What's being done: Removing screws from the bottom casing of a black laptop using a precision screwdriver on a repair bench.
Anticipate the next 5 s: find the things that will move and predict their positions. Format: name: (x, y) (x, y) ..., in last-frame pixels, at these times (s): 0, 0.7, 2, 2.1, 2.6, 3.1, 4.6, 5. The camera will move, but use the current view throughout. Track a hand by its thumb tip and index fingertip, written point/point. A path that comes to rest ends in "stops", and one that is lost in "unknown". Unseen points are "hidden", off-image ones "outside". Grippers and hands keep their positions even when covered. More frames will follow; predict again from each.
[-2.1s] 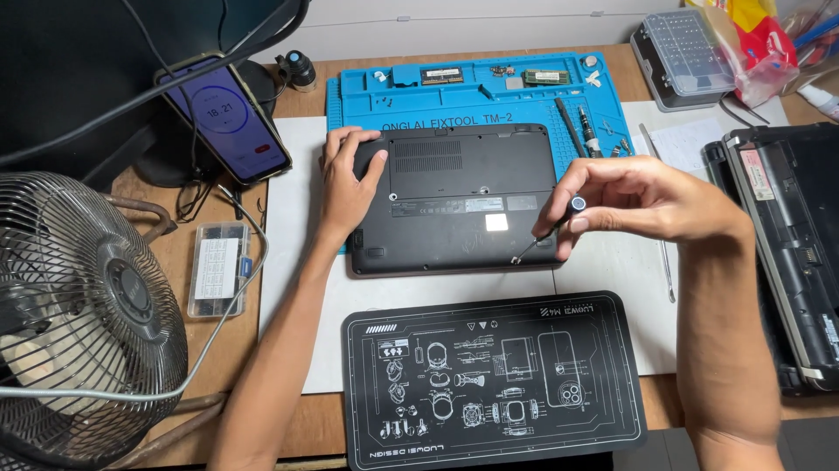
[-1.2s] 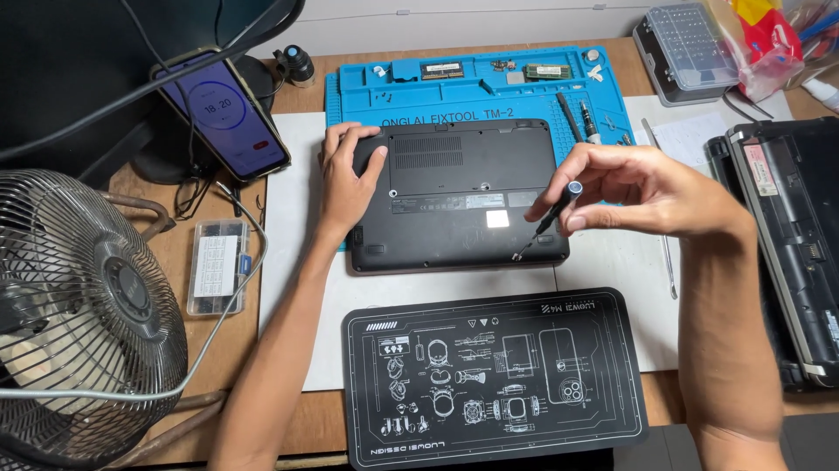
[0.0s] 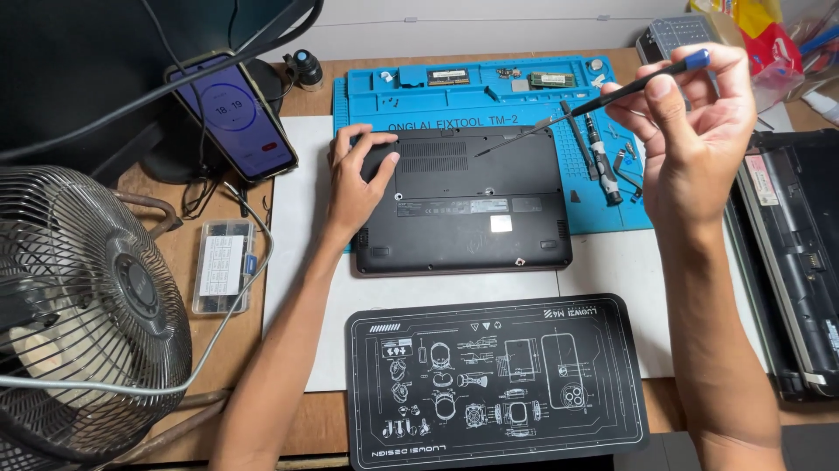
black precision screwdriver with blue cap: (596, 103) (595, 104) (603, 99) (603, 100) (610, 90) (609, 94) (514, 88) (521, 86)
right hand: (655, 76)/(684, 63) (653, 76)/(683, 63) (662, 70)/(691, 69) (662, 69)/(693, 70) (662, 74)/(684, 57) (641, 82)/(642, 57) (536, 68)/(534, 42) (544, 63)/(546, 37)

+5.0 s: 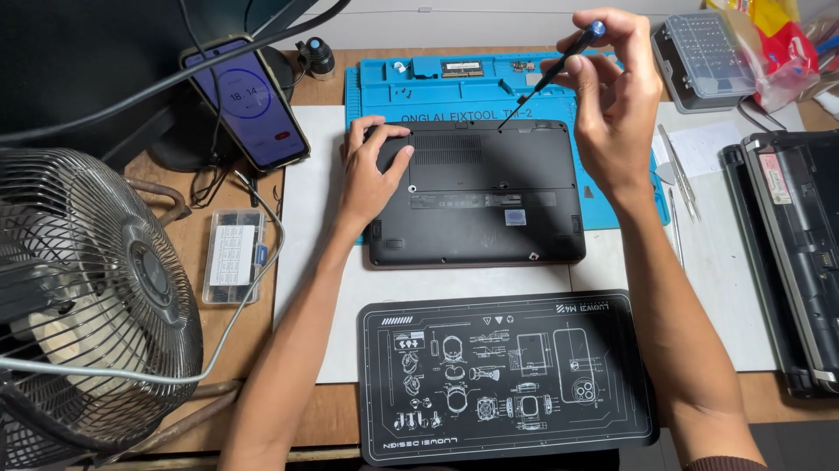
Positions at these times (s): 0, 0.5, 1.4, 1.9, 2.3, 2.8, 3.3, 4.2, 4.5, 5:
black precision screwdriver with blue cap: (551, 77) (432, 146) (423, 148) (427, 144) (429, 144) (432, 147) (435, 136) (433, 145) (430, 149) (424, 148)
right hand: (576, 54)/(581, 26) (450, 132)/(438, 108) (419, 133)/(440, 98) (431, 133)/(450, 97) (437, 132)/(451, 94) (430, 142)/(454, 103) (444, 127)/(463, 91) (431, 140)/(456, 103) (429, 144)/(452, 112) (427, 143)/(440, 107)

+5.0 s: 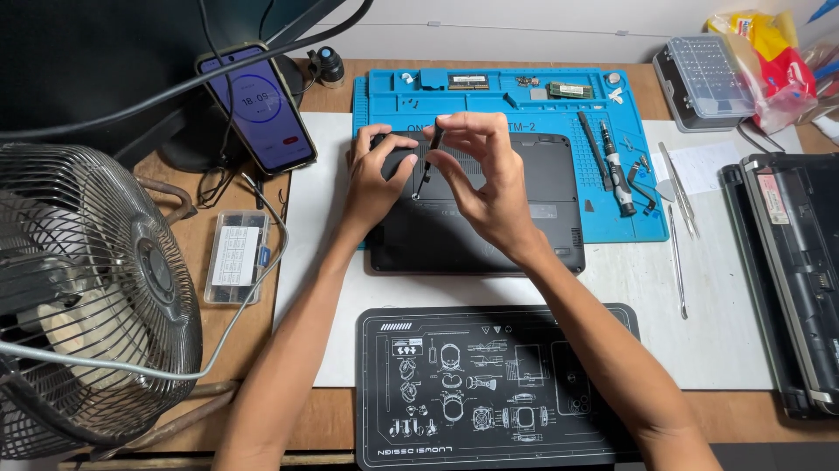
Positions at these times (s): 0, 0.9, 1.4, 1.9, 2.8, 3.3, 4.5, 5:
black precision screwdriver with blue cap: (430, 158) (556, 93) (639, 74) (636, 75) (632, 80) (624, 81) stops
right hand: (433, 153)/(447, 119) (569, 67)/(585, 45) (667, 37)/(742, 7) (659, 39)/(739, 7) (650, 47)/(700, 31) (635, 54)/(681, 34) stops

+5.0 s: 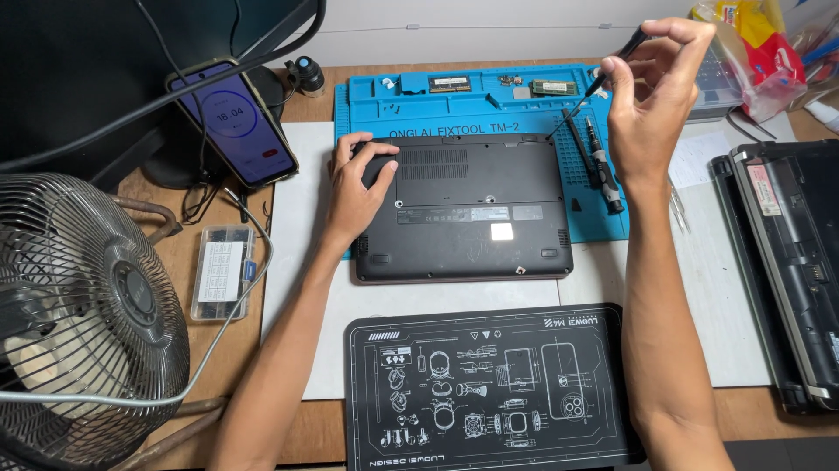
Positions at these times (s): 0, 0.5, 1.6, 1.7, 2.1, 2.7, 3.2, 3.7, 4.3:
black precision screwdriver with blue cap: (596, 84) (596, 83) (600, 82) (600, 84) (598, 82) (596, 80) (595, 80) (606, 78) (557, 82)
right hand: (610, 53)/(653, 35) (615, 57)/(653, 36) (626, 44)/(656, 32) (621, 43)/(659, 36) (627, 47)/(653, 34) (617, 56)/(647, 33) (610, 57)/(645, 30) (632, 48)/(666, 30) (584, 57)/(623, 35)

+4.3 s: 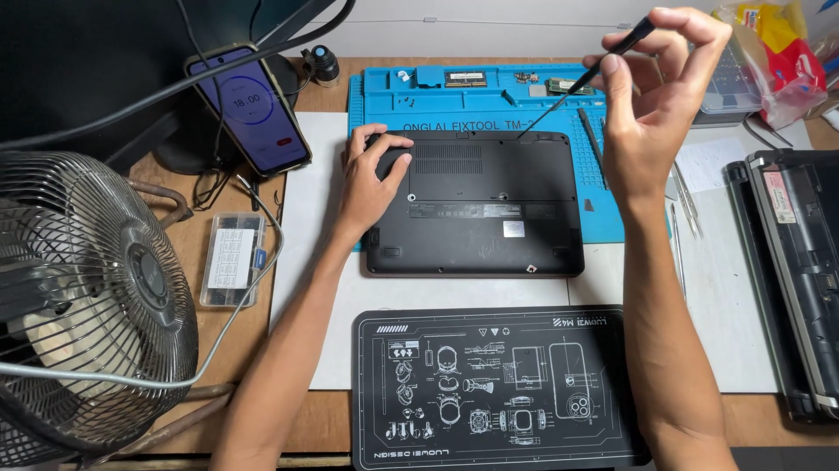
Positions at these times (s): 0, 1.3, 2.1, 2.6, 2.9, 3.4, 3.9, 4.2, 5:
black precision screwdriver with blue cap: (586, 77) (389, 241) (451, 247) (464, 253) stops
right hand: (614, 53)/(659, 32) (405, 243)/(420, 216) (463, 248)/(475, 222) (463, 260)/(482, 237) (461, 263)/(479, 244) (463, 257)/(477, 243) stops

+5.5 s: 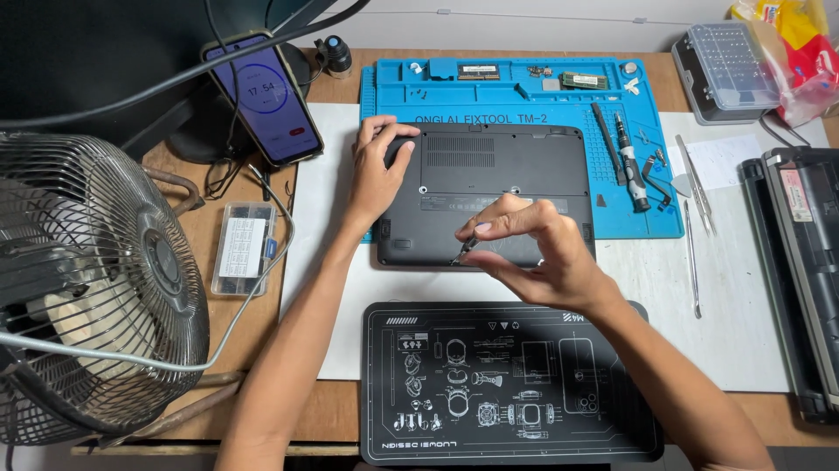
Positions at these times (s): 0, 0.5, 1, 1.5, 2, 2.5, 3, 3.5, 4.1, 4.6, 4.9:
black precision screwdriver with blue cap: (468, 246) (466, 247) (467, 245) (470, 246) (472, 240) (467, 237) (466, 238) (465, 235) (607, 119) (694, 53) (674, 67)
right hand: (468, 259)/(481, 233) (467, 263)/(478, 235) (468, 260)/(478, 234) (471, 254)/(477, 234) (475, 246)/(483, 227) (469, 242)/(475, 220) (468, 249)/(473, 223) (468, 241)/(473, 211) (627, 99)/(718, 55) (752, 4)/(788, 2) (708, 29)/outside

